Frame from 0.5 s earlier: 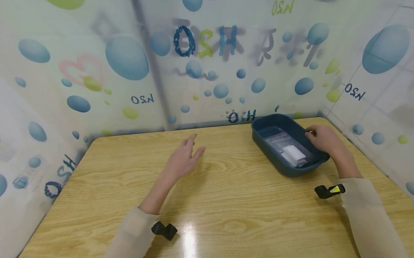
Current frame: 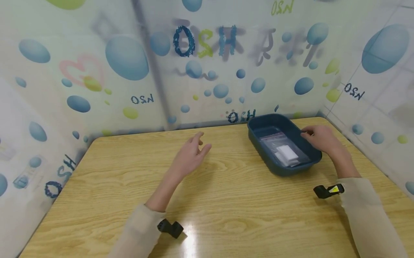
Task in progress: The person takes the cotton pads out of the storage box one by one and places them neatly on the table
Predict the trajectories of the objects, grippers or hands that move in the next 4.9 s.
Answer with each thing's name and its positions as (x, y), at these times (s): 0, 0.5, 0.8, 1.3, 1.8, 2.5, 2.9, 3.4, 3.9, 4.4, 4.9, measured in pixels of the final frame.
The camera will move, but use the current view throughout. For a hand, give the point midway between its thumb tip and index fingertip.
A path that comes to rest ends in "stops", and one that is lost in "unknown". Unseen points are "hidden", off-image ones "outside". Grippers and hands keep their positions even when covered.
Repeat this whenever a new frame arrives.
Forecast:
dark teal plastic storage box: (283, 145) (279, 144) (275, 143) (272, 144) stops
left hand: (203, 138) (209, 139) (215, 139) (220, 136) (229, 133) (242, 135) (249, 134) (256, 136) (258, 137) (261, 138) (261, 139)
right hand: (299, 132) (294, 134) (290, 133) (288, 134) (284, 136) stops

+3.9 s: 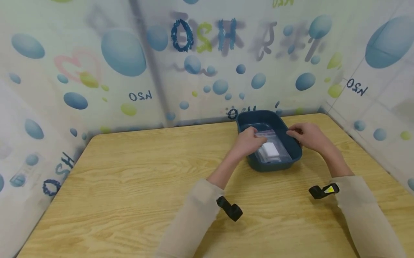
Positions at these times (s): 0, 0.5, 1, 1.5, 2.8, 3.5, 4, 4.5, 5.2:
clear zip bag with white cotton pad: (268, 147) (268, 147) (268, 147) (273, 146) (276, 144) (277, 143) (279, 141) (277, 139) (267, 138)
left hand: (258, 135) (262, 136) (261, 136) (265, 141) (266, 144) (269, 138) (271, 136) (269, 135) (259, 135)

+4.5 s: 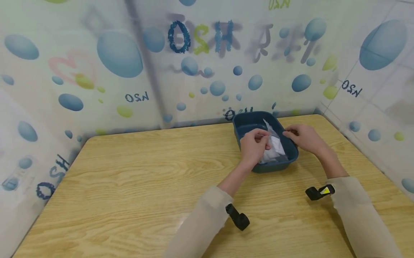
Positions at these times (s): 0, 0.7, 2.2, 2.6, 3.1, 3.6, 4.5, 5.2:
clear zip bag with white cotton pad: (274, 140) (264, 139) (242, 128) (234, 125) (225, 125) (219, 130) (216, 138) (219, 139)
left hand: (266, 136) (256, 136) (231, 124) (223, 121) (213, 121) (209, 126) (207, 135) (207, 139)

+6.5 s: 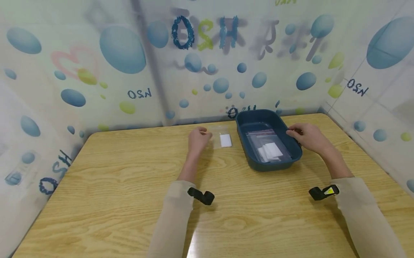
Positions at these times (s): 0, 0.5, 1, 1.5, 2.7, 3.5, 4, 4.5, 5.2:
left hand: (206, 132) (209, 125) (217, 120) (226, 119) (252, 131) (259, 134) (262, 136) (266, 145) (265, 145)

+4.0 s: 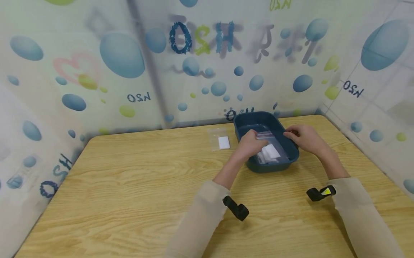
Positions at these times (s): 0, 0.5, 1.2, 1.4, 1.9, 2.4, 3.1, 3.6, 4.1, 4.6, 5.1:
clear zip bag with white cotton pad: (269, 149) (269, 149) (271, 148) (271, 148) (272, 146) (273, 145) (274, 141) (268, 138) (264, 137) (257, 134) (249, 131)
left hand: (259, 137) (263, 147) (262, 146) (262, 148) (261, 147) (263, 141) (263, 137) (257, 136) (253, 135) (245, 132) (236, 129)

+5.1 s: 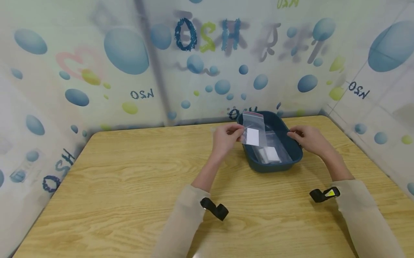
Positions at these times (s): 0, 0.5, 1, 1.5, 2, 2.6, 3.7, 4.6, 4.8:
clear zip bag with white cotton pad: (253, 130) (242, 127) (230, 123) (220, 122) (209, 123) (201, 130) (197, 138) stops
left hand: (240, 129) (229, 125) (217, 123) (207, 122) (198, 125) (191, 130) (187, 138) stops

